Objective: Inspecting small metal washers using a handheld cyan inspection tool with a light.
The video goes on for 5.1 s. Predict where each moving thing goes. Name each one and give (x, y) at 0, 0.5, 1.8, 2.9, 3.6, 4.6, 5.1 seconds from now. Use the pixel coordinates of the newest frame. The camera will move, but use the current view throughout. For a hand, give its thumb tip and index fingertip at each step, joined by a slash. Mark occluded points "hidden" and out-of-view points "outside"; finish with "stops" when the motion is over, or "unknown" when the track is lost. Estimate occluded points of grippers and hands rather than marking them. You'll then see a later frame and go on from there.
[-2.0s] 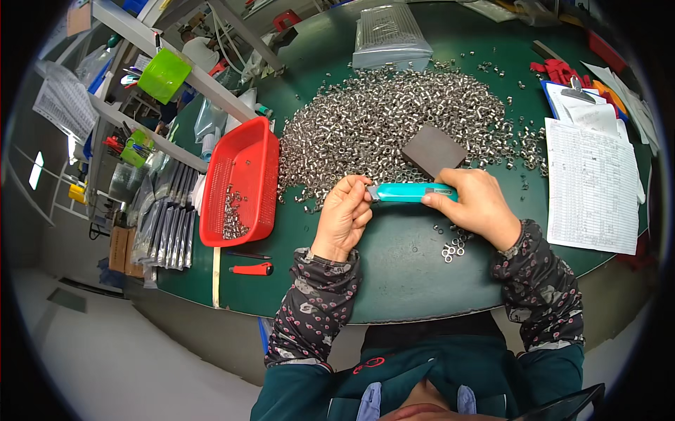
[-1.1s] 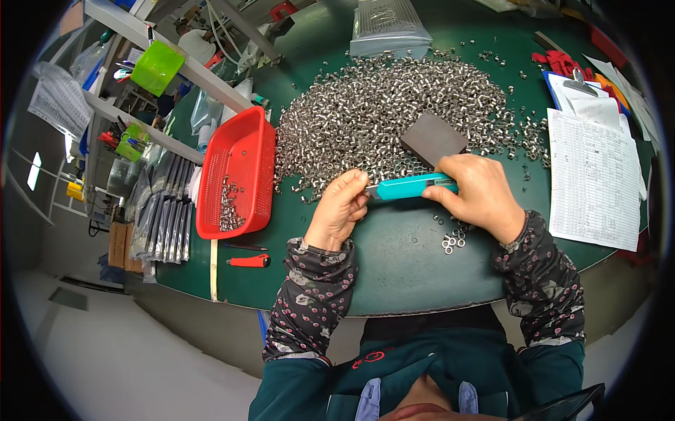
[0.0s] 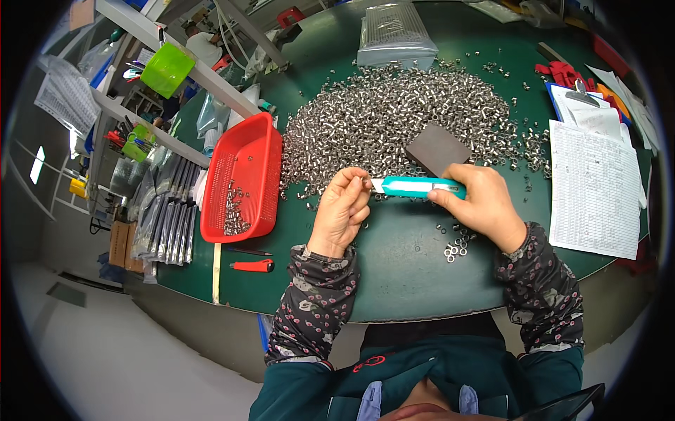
cyan utility knife: (424, 187) (420, 195) (428, 191) (439, 145) (431, 165) (426, 176) (422, 187)
small metal washer: hidden hidden hidden (439, 219) (389, 180) (366, 172) (367, 177)
left hand: (354, 177)/(362, 173) (355, 179)/(363, 178) (348, 172)/(361, 168) (430, 226)/(432, 212) (375, 179)/(387, 176) (353, 170)/(367, 166) (354, 172)/(365, 169)
right hand: (432, 197)/(448, 186) (425, 203)/(438, 199) (438, 200)/(459, 187) (441, 163)/(454, 151) (436, 182)/(450, 167) (434, 191)/(444, 177) (429, 198)/(439, 186)

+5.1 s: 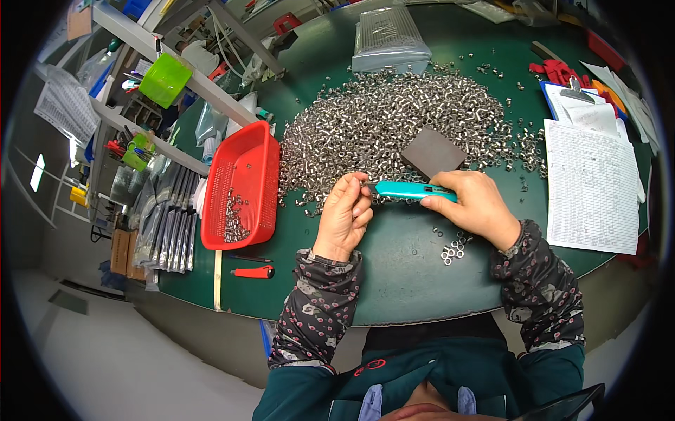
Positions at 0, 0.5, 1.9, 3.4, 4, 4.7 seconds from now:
small metal washer: (364, 183) (367, 186) (364, 194) (380, 202) (361, 183) (365, 188)
left hand: (351, 179)/(362, 175) (354, 181)/(364, 180) (355, 175)/(366, 190) (376, 189)/(379, 208) (349, 180)/(359, 178) (352, 180)/(363, 182)
right hand: (425, 203)/(435, 191) (424, 205)/(434, 193) (430, 207)/(438, 185) (442, 195)/(444, 177) (426, 204)/(435, 190) (425, 204)/(435, 186)

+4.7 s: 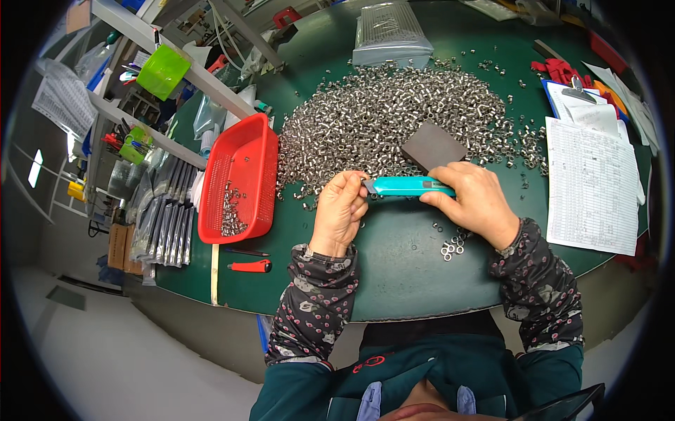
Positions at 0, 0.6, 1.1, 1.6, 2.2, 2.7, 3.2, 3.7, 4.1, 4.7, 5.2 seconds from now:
cyan utility knife: (416, 186) (417, 183) (416, 194) (421, 191) (430, 161) (425, 163) (425, 175) (419, 185) stops
small metal washer: (364, 182) (364, 180) (348, 174) (364, 183) hidden hidden hidden hidden hidden hidden hidden
small metal washer: hidden hidden hidden hidden (444, 252) (444, 241) (366, 177) (366, 179) (365, 181) (366, 182) (364, 186)
left hand: (351, 174)/(362, 175) (353, 174)/(363, 179) (336, 166)/(351, 179) (351, 174)/(358, 175) (414, 217)/(419, 214) (437, 246)/(440, 236) (359, 179)/(365, 172) (355, 176)/(364, 168) (354, 174)/(364, 172) (354, 172)/(365, 175) (352, 169)/(365, 182)
right hand: (426, 199)/(435, 181) (429, 195)/(439, 177) (435, 207)/(440, 186) (436, 203)/(444, 183) (437, 176)/(449, 156) (433, 177)/(443, 160) (435, 188)/(446, 174) (429, 197)/(440, 184) stops

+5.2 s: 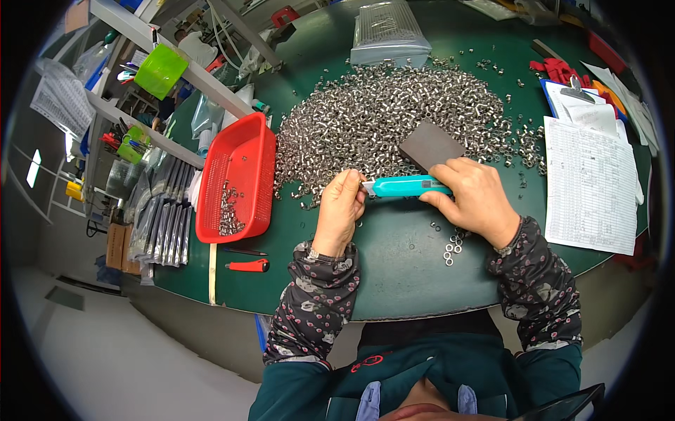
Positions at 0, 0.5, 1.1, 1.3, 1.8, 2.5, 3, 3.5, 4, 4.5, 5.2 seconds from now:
cyan utility knife: (416, 185) (415, 188) (418, 189) (418, 188) (422, 179) (413, 189) (416, 185) (416, 181) (419, 190) (419, 210) (425, 159)
small metal washer: (362, 185) (365, 192) (376, 201) (377, 201) (364, 180) (361, 179) (363, 182) (363, 182) (348, 173) hidden hidden
left hand: (350, 169)/(363, 181) (360, 175)/(364, 195) (372, 187)/(372, 208) (376, 189)/(374, 211) (353, 174)/(362, 177) (350, 177)/(355, 173) (352, 177)/(360, 174) (354, 178)/(362, 176) (335, 165)/(354, 176) (327, 166)/(344, 178) (446, 271)/(436, 248)
right hand: (427, 196)/(438, 182) (431, 198)/(440, 179) (441, 196)/(445, 175) (442, 193)/(445, 173) (437, 190)/(446, 172) (421, 201)/(428, 191) (425, 197)/(436, 182) (430, 193)/(439, 174) (436, 198)/(442, 178) (436, 212)/(441, 195) (436, 173)/(446, 154)

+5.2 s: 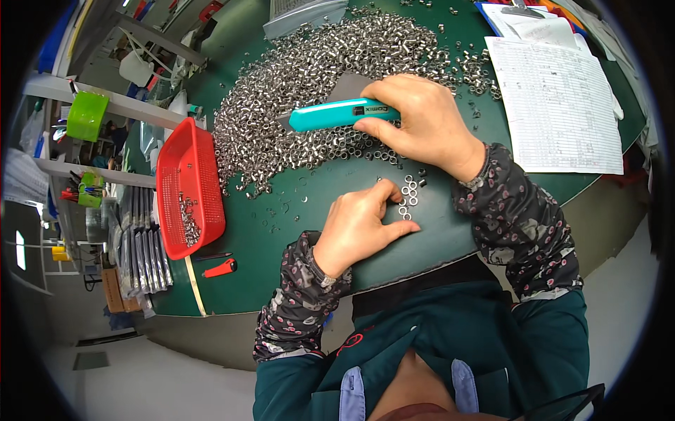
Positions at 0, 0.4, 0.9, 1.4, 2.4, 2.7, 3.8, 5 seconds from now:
cyan utility knife: (348, 112) (347, 114) (354, 121) (351, 141) (354, 134) hidden hidden (352, 136)
small metal washer: (402, 209) (397, 197) (297, 151) stops
left hand: (410, 225)/(393, 203) (397, 204)/(385, 194) (288, 150)/(294, 147) (280, 147)/(291, 146) (278, 146)/(293, 149) (280, 146)/(296, 145) (281, 148)/(296, 147) (279, 144)/(298, 154)
right hand: (364, 123)/(371, 100) (363, 124)/(370, 101) (370, 129)/(379, 113) (366, 149)/(379, 134) (368, 145)/(380, 129) unknown

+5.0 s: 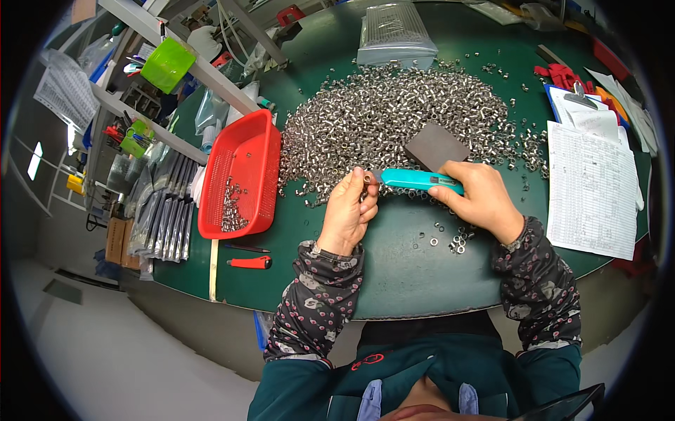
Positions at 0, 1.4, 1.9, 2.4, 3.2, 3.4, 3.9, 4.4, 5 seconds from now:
cyan utility knife: (423, 181) (424, 176) (422, 182) (423, 175) (423, 164) (426, 173) (423, 175) (423, 178) (422, 183)
small metal washer: (367, 179) (367, 174) (369, 175) (366, 173) (380, 182) (373, 179) (366, 177) (371, 175) (366, 174)
left hand: (354, 167)/(369, 181) (355, 170)/(367, 166) (357, 171)/(366, 168) (356, 170)/(369, 164) (371, 176)/(382, 180) (363, 174)/(379, 174) (354, 170)/(369, 169) (359, 173)/(372, 166) (356, 169)/(365, 168)

